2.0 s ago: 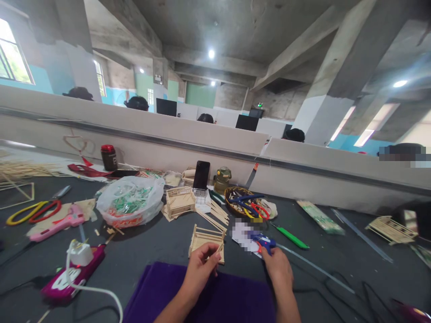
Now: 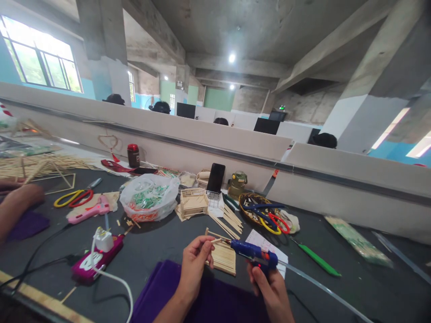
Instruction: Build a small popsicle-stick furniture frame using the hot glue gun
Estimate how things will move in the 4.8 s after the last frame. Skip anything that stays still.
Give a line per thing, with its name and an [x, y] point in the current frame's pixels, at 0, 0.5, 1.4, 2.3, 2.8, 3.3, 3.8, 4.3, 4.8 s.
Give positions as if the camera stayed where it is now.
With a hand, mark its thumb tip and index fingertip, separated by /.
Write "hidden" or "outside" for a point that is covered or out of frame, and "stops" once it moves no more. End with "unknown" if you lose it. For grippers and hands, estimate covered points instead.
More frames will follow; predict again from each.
left hand: [211, 242]/[215, 241] [212, 242]/[215, 241] [210, 242]/[214, 241] [211, 240]/[217, 247] [212, 241]/[217, 252] [214, 243]/[217, 255] [214, 242]/[217, 254] [214, 242]/[217, 252] [214, 242]/[218, 247]
right hand: [255, 267]/[250, 269] [256, 267]/[251, 274] [256, 269]/[250, 272] [255, 270]/[249, 274] [255, 271]/[248, 274] [254, 270]/[249, 277] stops

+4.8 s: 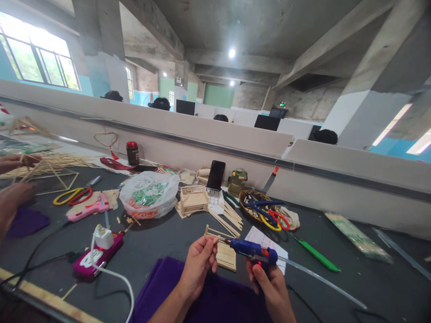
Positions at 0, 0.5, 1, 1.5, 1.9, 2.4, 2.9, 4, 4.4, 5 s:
blue hot glue gun: [255, 251] [255, 252] [302, 250] [282, 250] [286, 257] stops
short wooden stick: [215, 240] [215, 239] [219, 241] [218, 248] hidden hidden hidden hidden hidden hidden
left hand: [214, 239]/[219, 244] [215, 241]/[217, 240] [217, 243]/[217, 241] [221, 250]/[223, 249] [222, 250]/[224, 245] [222, 258]/[227, 255] [226, 271]/[232, 260] stops
right hand: [254, 266]/[250, 275] [255, 267]/[248, 274] [297, 255]/[298, 264] [262, 252]/[258, 247] [227, 255]/[220, 243] [244, 252]/[242, 249] [242, 258]/[240, 255] stops

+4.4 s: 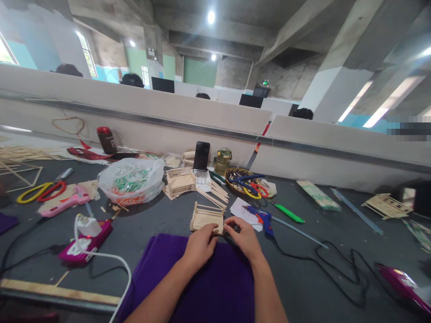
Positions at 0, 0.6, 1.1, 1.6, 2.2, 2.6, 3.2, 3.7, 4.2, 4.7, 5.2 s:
left hand: [215, 239]/[219, 227] [215, 238]/[221, 226] [216, 238]/[222, 228] [216, 238]/[222, 228] [219, 243]/[222, 247] stops

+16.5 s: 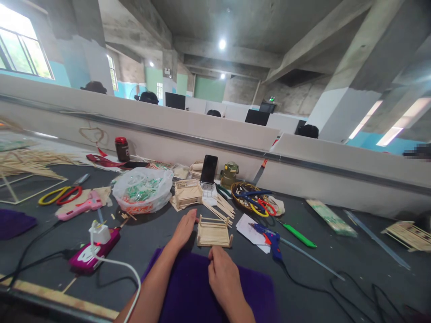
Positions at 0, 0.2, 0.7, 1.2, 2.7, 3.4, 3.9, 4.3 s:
popsicle-stick furniture frame: [214, 233] [211, 231] [206, 230] [208, 232] [214, 236] stops
left hand: [194, 212]/[198, 212] [191, 213]/[195, 221] [190, 229]/[197, 233] [188, 214]/[188, 211] [204, 217]/[202, 215] stops
right hand: [218, 266]/[209, 261] [220, 260]/[213, 256] [225, 239]/[220, 234] [230, 254]/[226, 250] [237, 220]/[235, 220] stops

